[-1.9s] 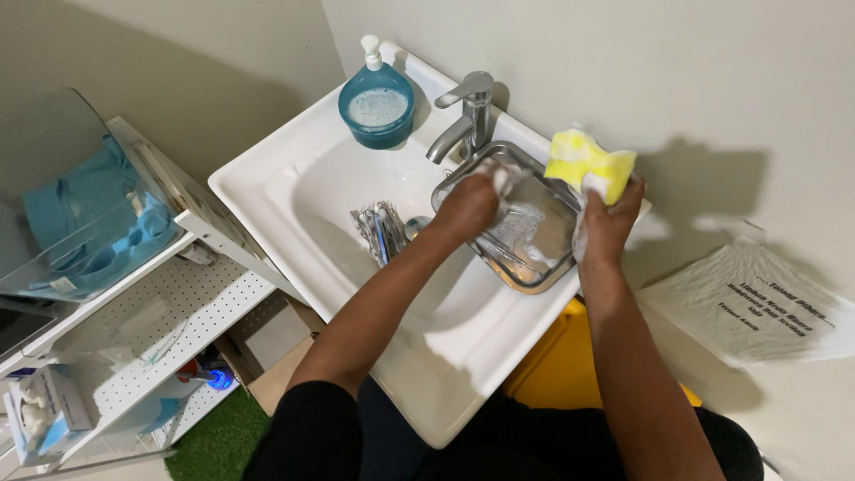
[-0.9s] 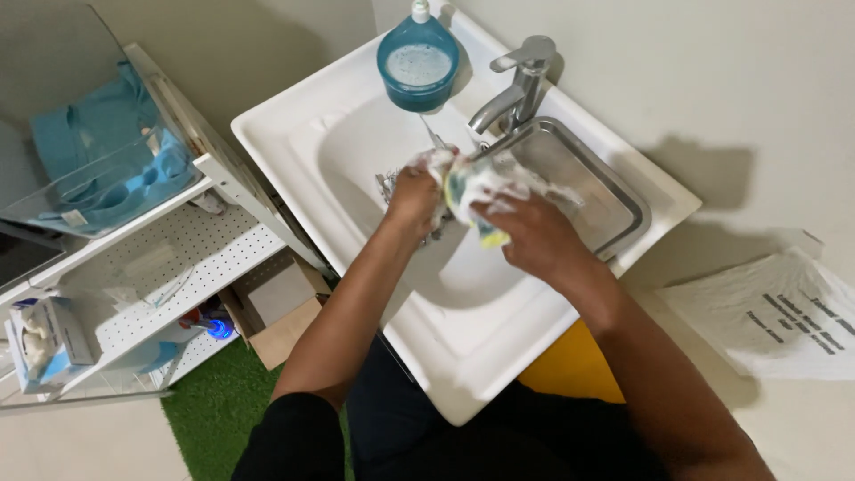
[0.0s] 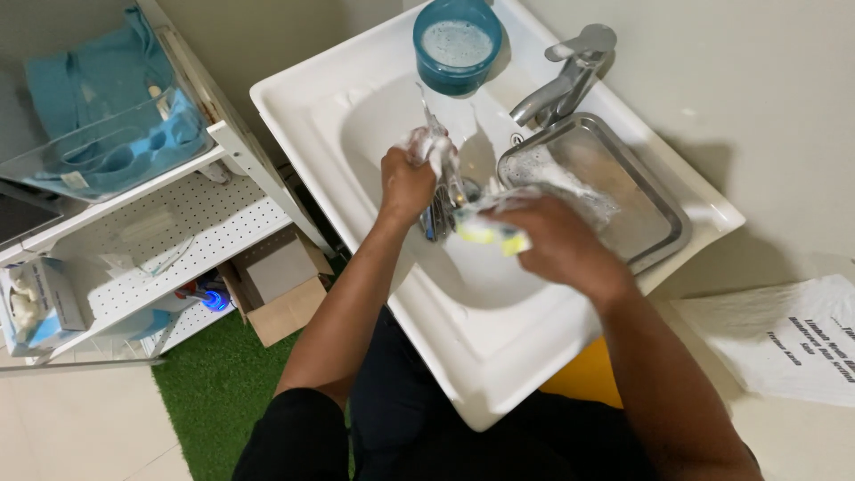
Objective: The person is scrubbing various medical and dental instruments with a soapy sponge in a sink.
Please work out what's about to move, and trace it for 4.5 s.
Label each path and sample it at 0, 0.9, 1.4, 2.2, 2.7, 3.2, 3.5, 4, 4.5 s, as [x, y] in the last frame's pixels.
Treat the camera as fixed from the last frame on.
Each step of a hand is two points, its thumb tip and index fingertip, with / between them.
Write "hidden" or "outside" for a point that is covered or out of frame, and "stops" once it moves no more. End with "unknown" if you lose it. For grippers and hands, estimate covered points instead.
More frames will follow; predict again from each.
yellow and green soapy sponge: [492, 224] [490, 237] [493, 196] [506, 229] [538, 173] [574, 115] [550, 135] [588, 116] [580, 120]
small bunch of thin metal dental instruments: [440, 150] [470, 164] [463, 153] [464, 167] [475, 176] [501, 195] [498, 196] [507, 198] [510, 194]
left hand: [443, 146]/[444, 142] [475, 175]/[475, 162] [470, 164]/[474, 157] [471, 165]/[475, 163] [481, 182]/[482, 171] [507, 210]/[509, 197] [497, 204]/[498, 192] [501, 211]/[518, 206] [512, 203]/[517, 202]
right hand: [527, 254]/[480, 221] [522, 246]/[474, 228] [520, 225]/[481, 195] [542, 254]/[491, 225] [563, 198]/[544, 144] [565, 131]/[581, 90] [548, 165]/[541, 122] [579, 129]/[596, 92] [590, 116]/[603, 77]

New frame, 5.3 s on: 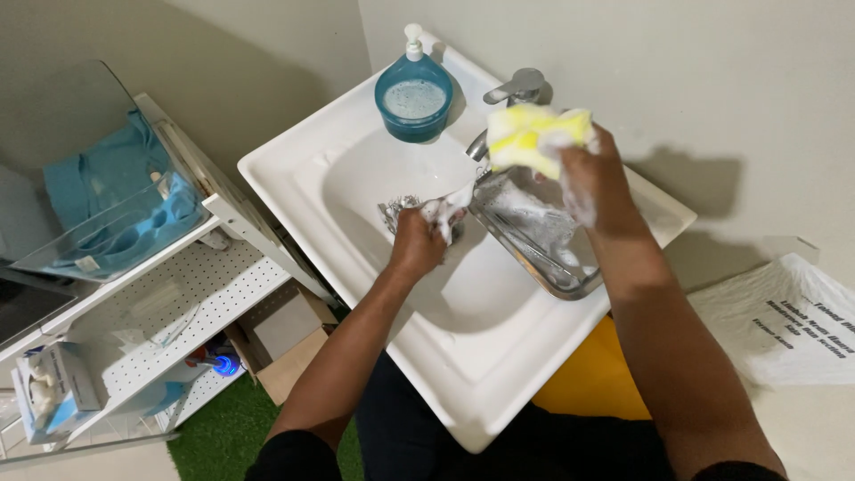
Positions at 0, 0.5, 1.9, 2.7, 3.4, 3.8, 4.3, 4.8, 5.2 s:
yellow and green soapy sponge: [537, 138] [471, 189] [604, 174] [600, 182] [610, 182] [611, 176] [608, 165] [499, 175] [484, 208]
small bunch of thin metal dental instruments: [461, 198] [438, 205] hidden hidden hidden hidden hidden hidden hidden
slim metal dental instrument: hidden hidden hidden hidden hidden [467, 167] [470, 197] [468, 215] [467, 210]
left hand: [443, 229]/[460, 209] [438, 228]/[449, 213] [426, 210]/[426, 207] [508, 200]/[507, 199] [526, 218]/[528, 211] [482, 170]/[474, 155] [462, 214]/[467, 196] [470, 227]/[472, 214] [464, 233]/[462, 209]
right hand: [526, 176]/[518, 151] [480, 221]/[461, 208] [628, 171]/[622, 147] [640, 181]/[632, 169] [651, 179]/[634, 165] [660, 181]/[633, 168] [600, 183]/[600, 157] [517, 227]/[489, 189] [502, 242]/[476, 214]

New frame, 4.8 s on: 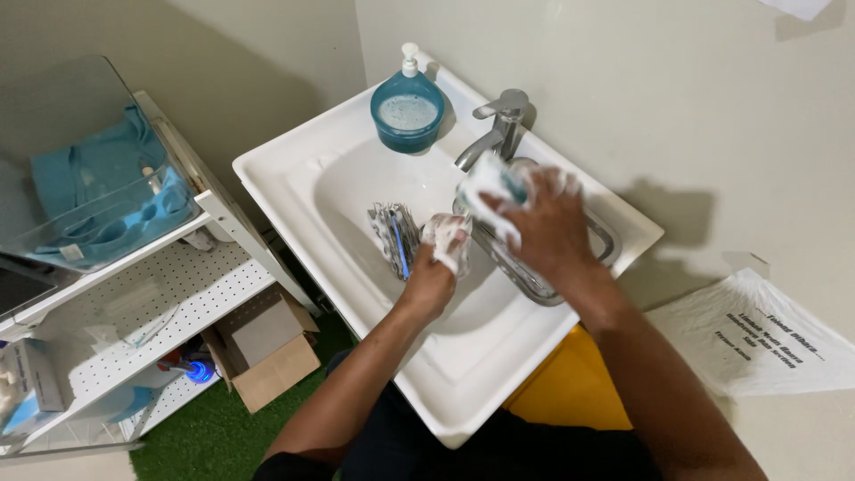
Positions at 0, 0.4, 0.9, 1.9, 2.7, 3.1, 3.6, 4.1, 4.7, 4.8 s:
yellow and green soapy sponge: [493, 188] [478, 217] [516, 190] [514, 191] [492, 206] [500, 191] [506, 190] [531, 185] [524, 195] [523, 195]
slim metal dental instrument: [462, 224] [461, 220] [459, 213] [468, 224] [457, 225] [459, 224] [459, 217] [477, 224] stops
left hand: [463, 236]/[466, 225] [457, 241]/[456, 219] [455, 234]/[461, 223] [467, 241]/[469, 232] [458, 252]/[454, 229] [457, 237]/[457, 228] [453, 232]/[454, 225] [469, 241]/[468, 235] [473, 239]/[474, 244] [473, 239]/[472, 244]
right hand: [507, 238]/[483, 201] [493, 251]/[470, 222] [510, 206]/[519, 161] [518, 223]/[499, 190] [501, 241]/[485, 216] [508, 228]/[489, 202] [525, 227]/[505, 189] [563, 215]/[546, 182] [567, 219]/[543, 176] [561, 201]/[542, 178]

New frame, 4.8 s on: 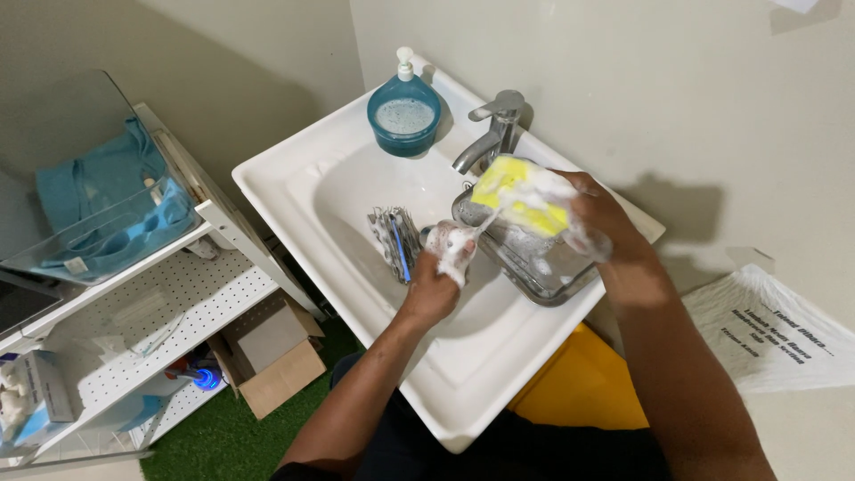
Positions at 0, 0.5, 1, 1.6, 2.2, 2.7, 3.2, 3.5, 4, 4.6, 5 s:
yellow and green soapy sponge: [524, 195] [577, 161] [467, 243] [494, 195] [462, 217] [465, 229] [491, 231] [478, 266] [503, 245] [595, 204] [589, 207]
slim metal dental instrument: [478, 230] [463, 225] [456, 206] [465, 239] [432, 220] [428, 210] [438, 224] [431, 221] [412, 215] hidden hidden
left hand: [473, 241]/[473, 246] [453, 242]/[449, 241] [455, 244]/[442, 220] [465, 250]/[469, 233] [445, 232]/[444, 217] [436, 209]/[429, 197] [416, 201]/[412, 182] [419, 183]/[421, 176] [410, 177]/[405, 181] [393, 215]/[386, 214] [415, 232]/[403, 228]
right hand: [562, 200]/[543, 177] [538, 221]/[539, 163] [492, 274]/[471, 220] [520, 226]/[488, 185] [485, 255]/[465, 204] [491, 264]/[464, 220] [493, 261]/[473, 236] [490, 267]/[475, 246] [515, 269]/[492, 245] [591, 216]/[609, 192] [581, 215]/[600, 191]

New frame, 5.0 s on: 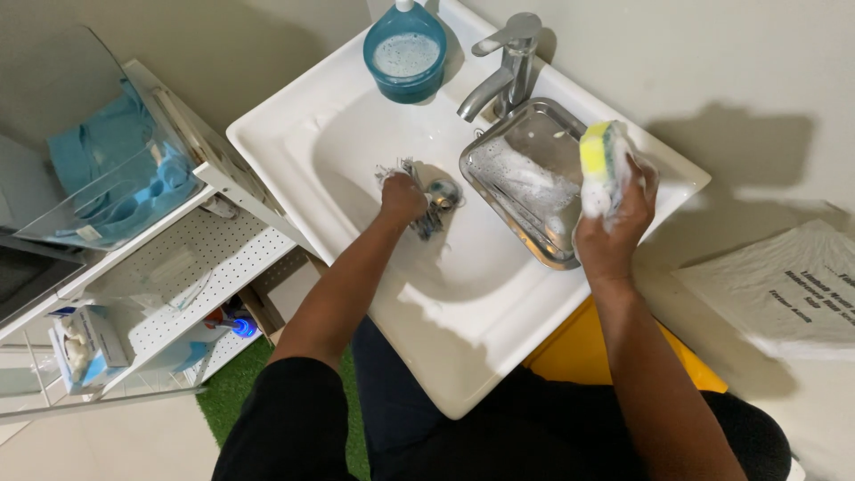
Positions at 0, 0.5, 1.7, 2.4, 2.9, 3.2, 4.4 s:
yellow and green soapy sponge: [603, 167] [616, 167] [634, 165] [506, 161] [510, 176] [505, 228] [479, 212]
thin metal dental probe: hidden hidden [568, 199] [470, 143] [451, 147] [439, 168] [445, 156]
left hand: [422, 194]/[409, 191] [405, 183]/[400, 176] [552, 200]/[559, 191] [462, 154]/[460, 130] [428, 131]/[418, 115] [407, 133]/[411, 112] [434, 160]/[440, 121]
right hand: [593, 178]/[617, 146] [606, 181]/[628, 148] [641, 169]/[651, 146] [538, 195]/[519, 134] [534, 202]/[518, 150] [529, 243]/[487, 204] [475, 218]/[461, 195]

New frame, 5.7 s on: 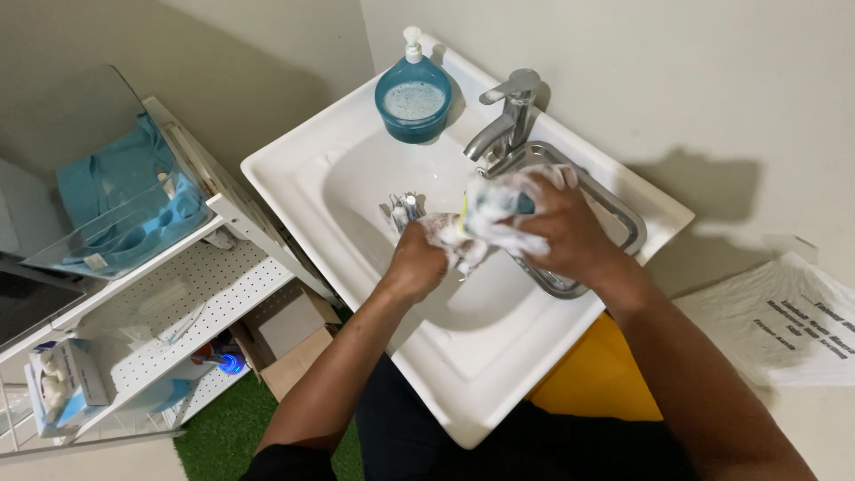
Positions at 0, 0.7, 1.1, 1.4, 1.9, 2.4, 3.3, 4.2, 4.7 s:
yellow and green soapy sponge: [494, 210] [558, 147] [571, 175] [504, 213] [521, 179] [558, 178] [502, 183] [468, 263] [520, 218]
thin metal dental probe: [473, 251] [485, 217] [484, 221] [471, 242] [473, 219] [484, 218] [466, 225] [430, 212] [417, 203]
left hand: [473, 242]/[476, 235] [481, 250]/[478, 239] [472, 241]/[474, 234] [469, 239]/[472, 227] [466, 242]/[465, 230] [465, 240]/[472, 229] [458, 246]/[462, 211] [416, 165]/[430, 160] [407, 160]/[416, 161]
right hand: [501, 240]/[500, 231] [550, 192]/[551, 161] [530, 218]/[522, 191] [509, 245]/[496, 229] [518, 209]/[522, 184] [518, 210]/[522, 182] [525, 211]/[521, 169] [488, 292]/[468, 257] [533, 243]/[531, 201]

